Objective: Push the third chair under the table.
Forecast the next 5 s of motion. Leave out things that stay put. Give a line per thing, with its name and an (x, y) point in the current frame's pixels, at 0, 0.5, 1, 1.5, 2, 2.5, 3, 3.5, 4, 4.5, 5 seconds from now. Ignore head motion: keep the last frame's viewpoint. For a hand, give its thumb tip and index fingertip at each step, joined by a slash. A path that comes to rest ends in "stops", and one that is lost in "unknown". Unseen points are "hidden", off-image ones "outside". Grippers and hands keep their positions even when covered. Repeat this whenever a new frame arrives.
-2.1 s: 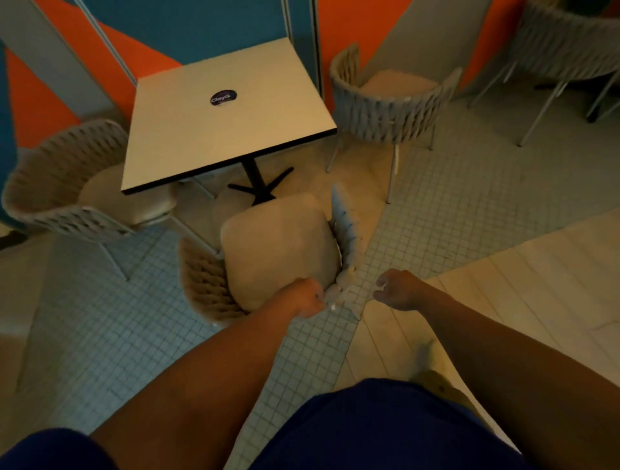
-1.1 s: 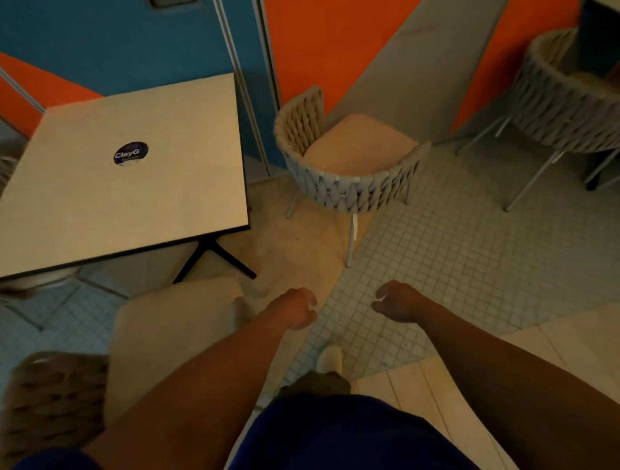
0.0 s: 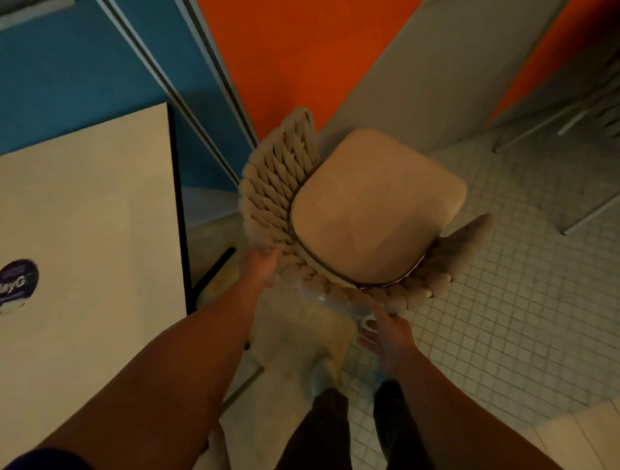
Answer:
woven beige armchair: (366, 218) (363, 218) (358, 222) (342, 227) (338, 231) (333, 233) (334, 232) (340, 230) (349, 219) (346, 222) (342, 220)
left hand: (281, 243)/(269, 253) (279, 243)/(273, 237) (291, 265)/(278, 263) (324, 295)/(322, 300) (327, 327)/(295, 312) (339, 329)/(321, 304) (339, 327)/(322, 295) (376, 321)/(343, 298) (414, 296)/(373, 281) (409, 301)/(375, 283) (363, 283)/(347, 279)
right hand: (369, 301)/(374, 312) (345, 290)/(348, 293) (376, 299)/(382, 303) (421, 272)/(426, 272) (436, 266)/(440, 266) (381, 324)/(396, 301) (381, 321)/(388, 291) (414, 307)/(415, 279) (446, 277)/(440, 251) (445, 280)/(439, 261) (434, 283)/(422, 267)

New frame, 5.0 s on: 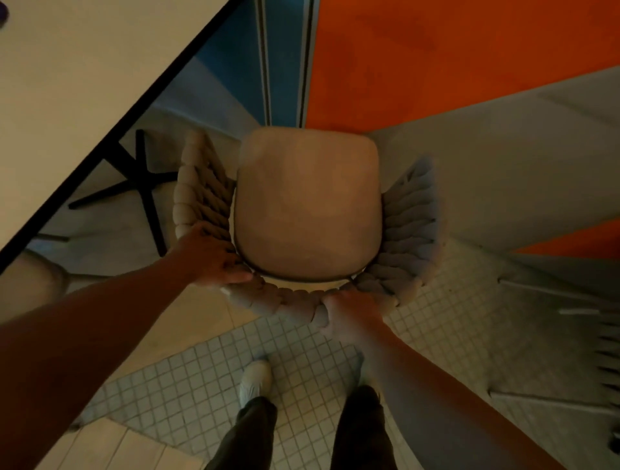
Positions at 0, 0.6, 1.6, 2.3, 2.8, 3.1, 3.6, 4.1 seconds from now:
woven beige armchair: (308, 215) (316, 219) (331, 219) (324, 220) (318, 218) (324, 213) (324, 201) (323, 194)
left hand: (253, 270)/(255, 259) (262, 288)/(265, 271) (286, 308)/(285, 304) (299, 303)/(285, 314) (283, 297)/(288, 300) (288, 301)/(297, 301) (320, 290)/(327, 286) (327, 285)/(338, 312)
right hand: (316, 325)/(323, 305) (342, 329)/(341, 307) (373, 290)/(375, 285) (378, 273)/(381, 278) (373, 275)/(380, 277) (381, 268)/(386, 268) (389, 235)/(395, 232) (402, 209)/(421, 220)

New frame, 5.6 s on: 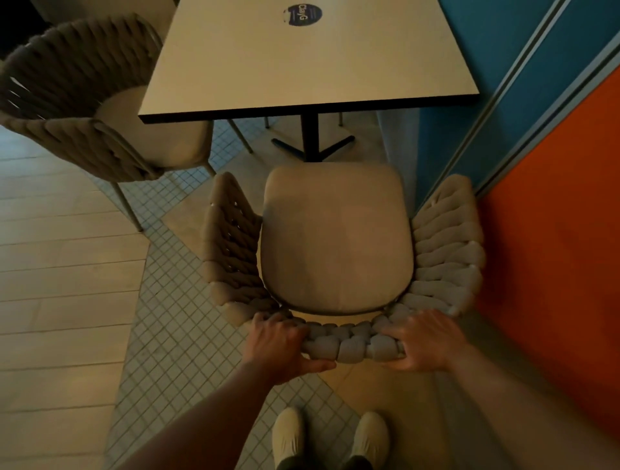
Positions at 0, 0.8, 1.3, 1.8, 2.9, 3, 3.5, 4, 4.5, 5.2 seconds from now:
woven beige armchair: (338, 252) (343, 251) (346, 252) (348, 256) (350, 249) (351, 249) (350, 251) (349, 251) (359, 234) (355, 207)
left hand: (333, 365)/(309, 330) (260, 303)/(237, 287) (270, 297)/(257, 300) (273, 317)/(276, 314) (280, 295)/(274, 300) (284, 300)/(267, 302) (297, 317)/(268, 310) (299, 320)/(278, 309) (315, 292)/(295, 286) (315, 248)/(299, 247)
right hand: (377, 361)/(376, 328) (391, 358)/(387, 344) (384, 368)/(384, 335) (397, 364)/(378, 338) (398, 335)/(383, 320) (414, 308)/(411, 312) (432, 313)/(448, 328) (424, 319)/(426, 312) (438, 290)/(440, 283) (425, 246)/(427, 244)

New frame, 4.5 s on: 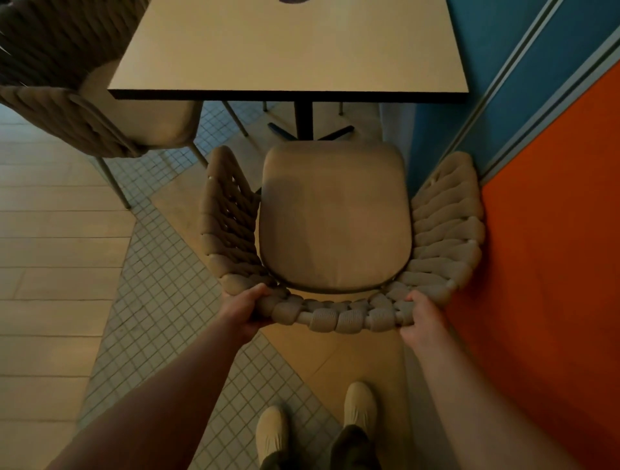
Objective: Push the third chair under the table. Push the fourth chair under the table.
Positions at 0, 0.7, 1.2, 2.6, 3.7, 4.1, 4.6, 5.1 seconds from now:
woven beige armchair: (336, 231) (336, 201) (335, 195) (309, 217) stops
left hand: (272, 291)/(255, 281) (277, 245)/(264, 242) (278, 236)/(263, 231) (279, 350)/(277, 311) (55, 373)/(71, 340) outside outside outside
right hand: (400, 298)/(407, 290) (394, 251)/(398, 249) (391, 242)/(396, 242) (377, 312)/(376, 317) (123, 331)/(158, 304) outside/(41, 263) outside outside

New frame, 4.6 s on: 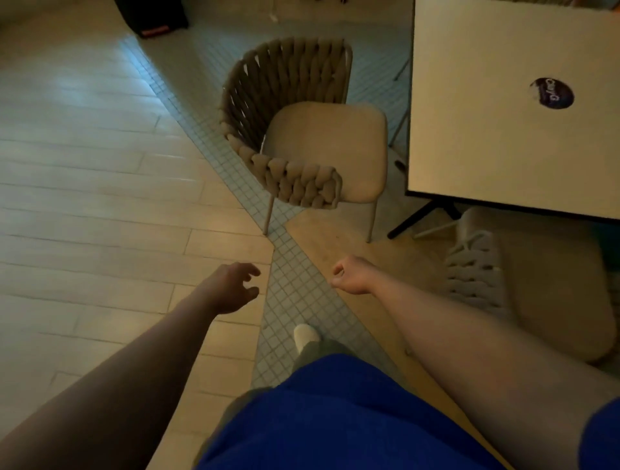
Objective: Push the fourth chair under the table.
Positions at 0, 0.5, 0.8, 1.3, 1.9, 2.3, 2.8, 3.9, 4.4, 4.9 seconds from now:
woven beige armchair: (312, 143) (312, 143) (312, 143) (312, 143) (312, 143) (306, 138) (306, 139) (347, 148) stops
left hand: (257, 290)/(258, 272) (155, 164)/(166, 155) (145, 109)/(161, 103) (184, 45)/(200, 48) (219, 58)/(231, 67) (217, 80)/(242, 93) (222, 83)/(249, 98) (271, 93)/(286, 100) (286, 89)/(294, 97) (296, 71)/(290, 77)
right hand: (328, 280)/(337, 276) (228, 180)/(242, 189) (208, 150)/(216, 161) (223, 90)/(230, 108) (221, 83)/(219, 83) (220, 104)/(233, 113) (225, 103)/(233, 116) (271, 112)/(282, 122) (273, 105)/(285, 117) (279, 109)/(266, 116)

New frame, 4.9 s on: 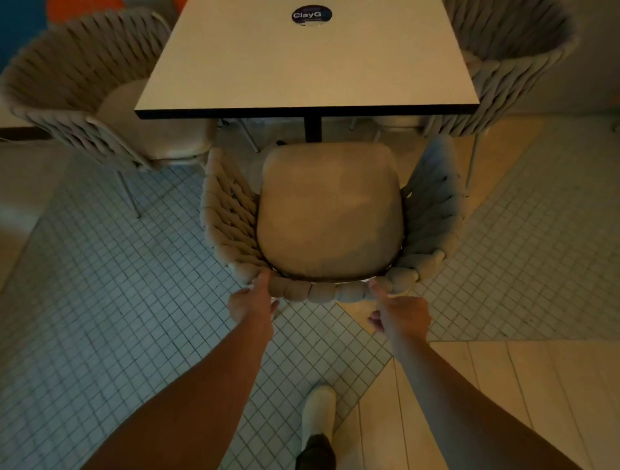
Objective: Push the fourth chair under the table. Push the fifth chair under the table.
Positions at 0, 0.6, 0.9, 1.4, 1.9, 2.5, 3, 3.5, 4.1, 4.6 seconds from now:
left hand: (269, 272)/(266, 289) (278, 280)/(265, 271) (274, 278)/(265, 267) (276, 272)/(266, 264) (262, 261)/(252, 256) (263, 270)/(256, 260) (276, 259)/(267, 250) (272, 261)/(262, 249) (305, 332)/(294, 314) outside
right hand: (370, 281)/(374, 308) (366, 284)/(377, 288) (364, 281)/(374, 284) (366, 272)/(371, 283) (396, 264)/(407, 268) (400, 271)/(412, 271) (412, 255)/(419, 258) (409, 260)/(419, 263) (376, 309)/(388, 300) outside/(351, 445)

